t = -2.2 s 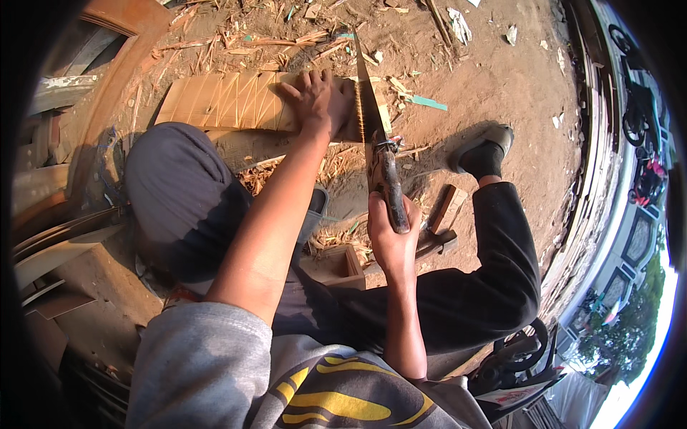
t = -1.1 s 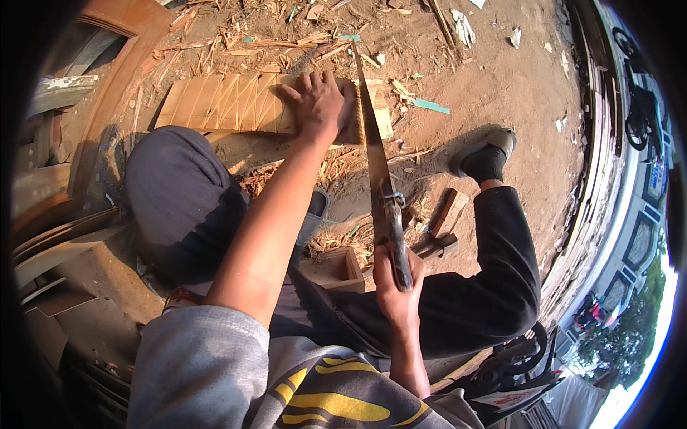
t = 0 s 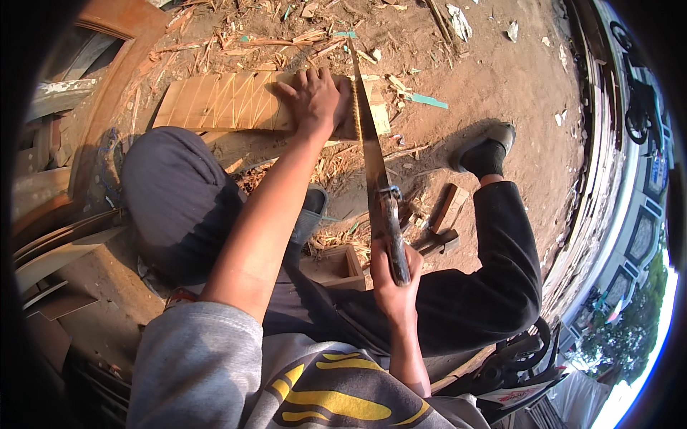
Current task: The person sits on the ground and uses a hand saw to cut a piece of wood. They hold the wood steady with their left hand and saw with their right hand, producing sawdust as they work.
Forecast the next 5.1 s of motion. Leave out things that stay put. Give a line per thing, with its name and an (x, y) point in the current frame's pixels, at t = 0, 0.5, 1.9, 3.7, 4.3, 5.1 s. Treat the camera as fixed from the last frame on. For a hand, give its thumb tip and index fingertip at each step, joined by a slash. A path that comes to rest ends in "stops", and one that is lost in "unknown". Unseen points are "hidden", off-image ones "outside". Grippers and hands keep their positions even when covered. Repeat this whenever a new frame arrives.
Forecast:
hand saw with dark wooden handle: (376, 166) (372, 152) (373, 135) (376, 130) (375, 167) (373, 120)
left hand: (341, 83)/(325, 72) (335, 82)/(324, 75) (332, 84)/(318, 72) (335, 81)/(323, 75) (341, 81)/(330, 75) (326, 81)/(324, 72)
right hand: (375, 239)/(375, 252) (365, 224)/(365, 229) (368, 209)/(369, 224) (376, 204)/(376, 221) (366, 243)/(366, 253) (367, 188)/(368, 202)

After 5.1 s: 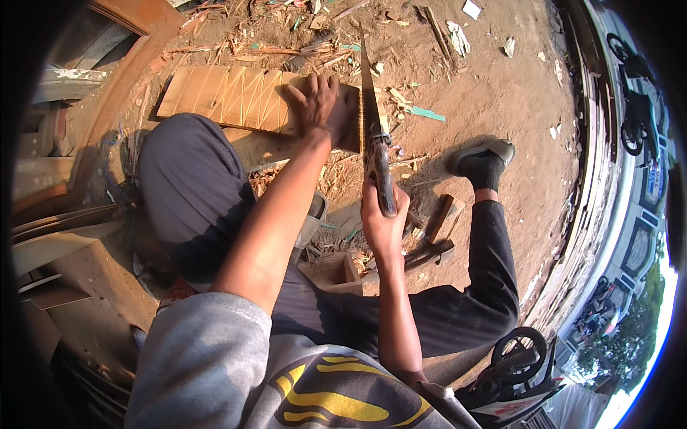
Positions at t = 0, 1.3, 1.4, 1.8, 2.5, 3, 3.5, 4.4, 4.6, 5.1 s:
hand saw with dark wooden handle: (375, 127) (378, 146) (375, 124) (377, 141) (388, 168) (374, 183) (382, 186) (383, 176) (374, 143) (374, 129)
left hand: (330, 90)/(328, 81) (335, 89)/(334, 78) (329, 89)/(327, 79) (337, 87)/(332, 80) (341, 90)/(333, 79) (339, 86)/(334, 80) (341, 89)/(331, 78) (346, 89)/(334, 77) (332, 90)/(320, 78) (331, 89)/(323, 76)
right hand: (367, 192)/(368, 206) (371, 210)/(370, 224) (368, 192)/(368, 207) (370, 209)/(370, 220) (383, 238)/(382, 252) (368, 264)/(368, 271) (379, 261)/(378, 275) (380, 250)/(378, 260) (370, 212)/(369, 225) (375, 197)/(374, 212)

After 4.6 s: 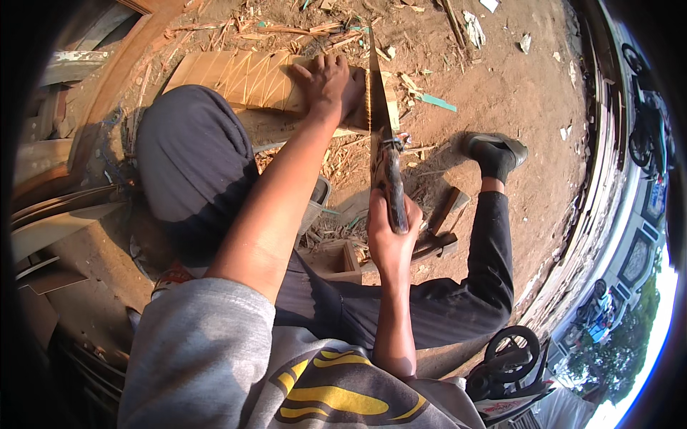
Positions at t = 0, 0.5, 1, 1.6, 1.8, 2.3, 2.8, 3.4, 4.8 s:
hand saw with dark wooden handle: (383, 129) (384, 115) (383, 116) (386, 151) (392, 127) (387, 113) (390, 108) (385, 141) (377, 140)
left hand: (341, 75)/(330, 62) (340, 73)/(333, 60) (345, 75)/(338, 65) (349, 73)/(345, 67) (354, 72)/(345, 62) (354, 72)/(345, 65) (355, 76)/(345, 61) (347, 71)/(343, 65) (345, 69)/(341, 65)
right hand: (374, 200)/(373, 213) (381, 185)/(379, 200) (376, 182)/(373, 198) (379, 222)/(378, 234) (378, 193)/(378, 209) (378, 191)/(376, 203) (379, 179)/(380, 195) (381, 210)/(380, 227) (367, 217)/(366, 225)

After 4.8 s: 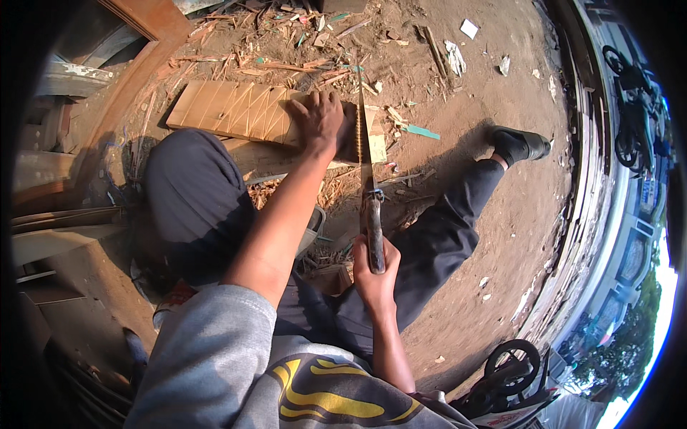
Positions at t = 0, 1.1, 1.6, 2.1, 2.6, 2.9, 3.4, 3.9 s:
hand saw with dark wooden handle: (368, 172) (377, 192) (374, 182) (374, 193) (375, 196) (373, 175) (378, 170) (371, 154)
right hand: (361, 242)/(360, 249) (369, 257)/(370, 272) (368, 247)/(367, 261) (370, 264)/(370, 277) (369, 264)/(368, 275) (367, 243)/(367, 256) (363, 231)/(364, 244) (353, 220)/(351, 224)

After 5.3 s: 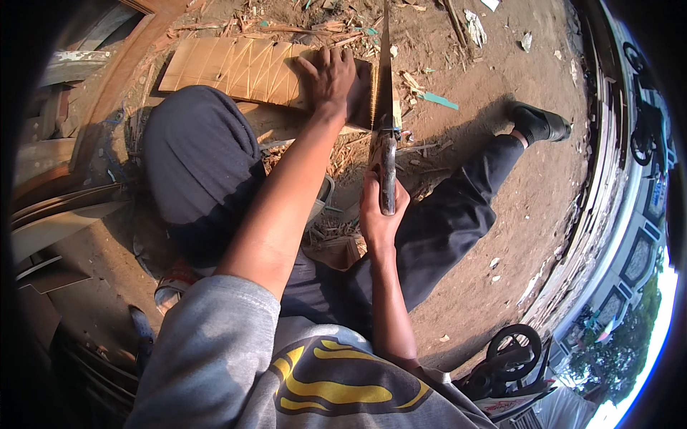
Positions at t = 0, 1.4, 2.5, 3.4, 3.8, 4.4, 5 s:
hand saw with dark wooden handle: (386, 113) (394, 121) (390, 190) (392, 190) (386, 162) (395, 189) (392, 170)
left hand: (346, 61)/(342, 57) (345, 89)/(352, 71) (346, 118)/(355, 86) (346, 120)/(357, 89) (349, 114)/(359, 85) (350, 123)/(357, 89) (349, 122)/(358, 88)
right hand: (369, 183)/(368, 194) (401, 181)/(404, 178) (388, 257)/(383, 264) (391, 257)/(386, 264) (385, 231)/(380, 240) (394, 259)/(388, 262) (390, 235)/(385, 238)

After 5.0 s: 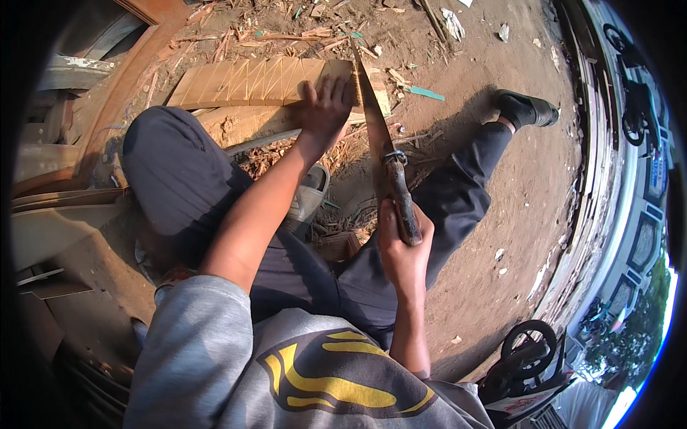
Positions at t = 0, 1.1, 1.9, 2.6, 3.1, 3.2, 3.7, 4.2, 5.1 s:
hand saw with dark wooden handle: (382, 142) (376, 103) (382, 142) (371, 94) (370, 97) (377, 123) (380, 120) (391, 121) (371, 94)
right hand: (387, 204)/(382, 209) (380, 157)/(380, 173) (388, 206)/(383, 212) (381, 150)/(380, 165) (375, 151)/(375, 163) (384, 180)/(381, 193) (388, 176)/(384, 186) (391, 177)/(387, 190) (381, 150)/(380, 168)

